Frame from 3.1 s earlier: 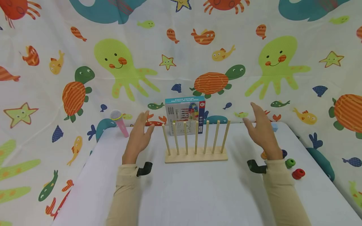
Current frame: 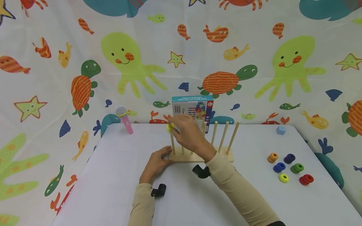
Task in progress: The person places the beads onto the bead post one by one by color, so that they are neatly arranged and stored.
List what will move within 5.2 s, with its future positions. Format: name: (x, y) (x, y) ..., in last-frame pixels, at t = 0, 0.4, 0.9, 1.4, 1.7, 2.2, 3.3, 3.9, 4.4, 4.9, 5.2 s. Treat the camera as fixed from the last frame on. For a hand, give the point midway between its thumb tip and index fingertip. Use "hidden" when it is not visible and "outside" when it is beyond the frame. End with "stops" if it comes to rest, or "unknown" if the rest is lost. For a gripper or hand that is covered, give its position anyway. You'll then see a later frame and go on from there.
yellow bead: (170, 127) (174, 153) stops
yellow bead: (284, 178) (284, 178) (284, 178) (284, 178) (284, 178) (283, 177) (192, 125) (170, 124) (174, 152) stops
right hand: (166, 126) (221, 130) (284, 166) (285, 171) (283, 170) (285, 180) (188, 126) (164, 126) (205, 126) (282, 159) (281, 165)

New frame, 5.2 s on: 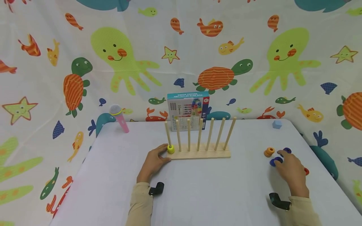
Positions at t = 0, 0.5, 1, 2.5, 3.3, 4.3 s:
blue bead: (278, 161) (259, 133) (179, 120) (180, 156) stops
blue bead: (273, 163) (273, 163) (273, 163) (279, 169) (222, 131) (180, 153)
right hand: (277, 158) (254, 133) (173, 120) (278, 168) (219, 131) (181, 126)

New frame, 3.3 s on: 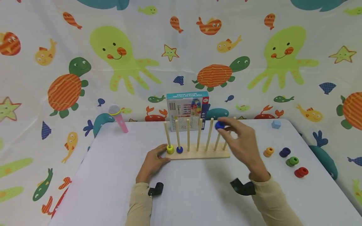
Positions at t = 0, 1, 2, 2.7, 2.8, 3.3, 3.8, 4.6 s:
blue bead: (219, 126) (180, 147) stops
orange bead: (270, 151) (270, 151) (270, 150) (267, 137) (260, 131) (196, 116) (188, 118) (189, 149)
right hand: (217, 124) (181, 121) (269, 150) (264, 134) (257, 129) (193, 116) (183, 117) (268, 135)

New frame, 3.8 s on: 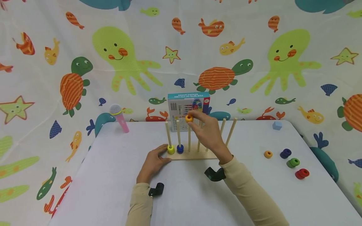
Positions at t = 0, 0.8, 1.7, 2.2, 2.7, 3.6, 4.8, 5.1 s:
orange bead: (189, 119) (189, 150) stops
orange bead: (268, 154) (268, 154) (267, 153) (245, 125) (197, 116) (189, 147) stops
red bead: (304, 173) (304, 173) (304, 173) (304, 173) (304, 173) (304, 173) (306, 164) (256, 129)
right hand: (185, 118) (269, 137) (264, 151) (242, 124) (193, 117) (199, 120) (302, 160) (253, 128)

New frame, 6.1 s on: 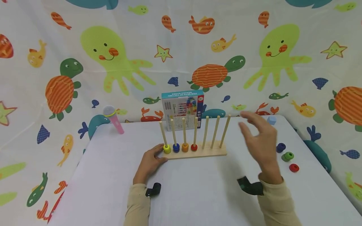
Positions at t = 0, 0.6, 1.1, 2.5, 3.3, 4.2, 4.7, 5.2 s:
red bead: (294, 168) (294, 167) hidden (195, 145) stops
green bead: (290, 156) (290, 156) hidden hidden (258, 122) (203, 147) stops
green bead: (286, 158) (286, 158) (286, 158) (286, 158) (286, 158) (286, 158) (287, 157) (249, 136)
right hand: (239, 118) (295, 168) unknown

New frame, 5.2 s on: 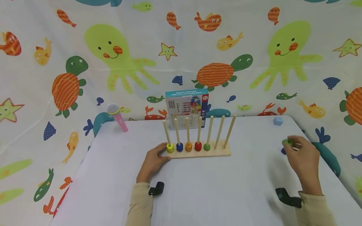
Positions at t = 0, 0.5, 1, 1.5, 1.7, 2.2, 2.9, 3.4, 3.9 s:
green bead: (255, 137) (215, 114) (207, 145) stops
dark purple bead: (289, 148) (289, 148) (289, 148) (289, 148) (289, 147) (289, 144) (225, 113) (216, 146) (216, 146)

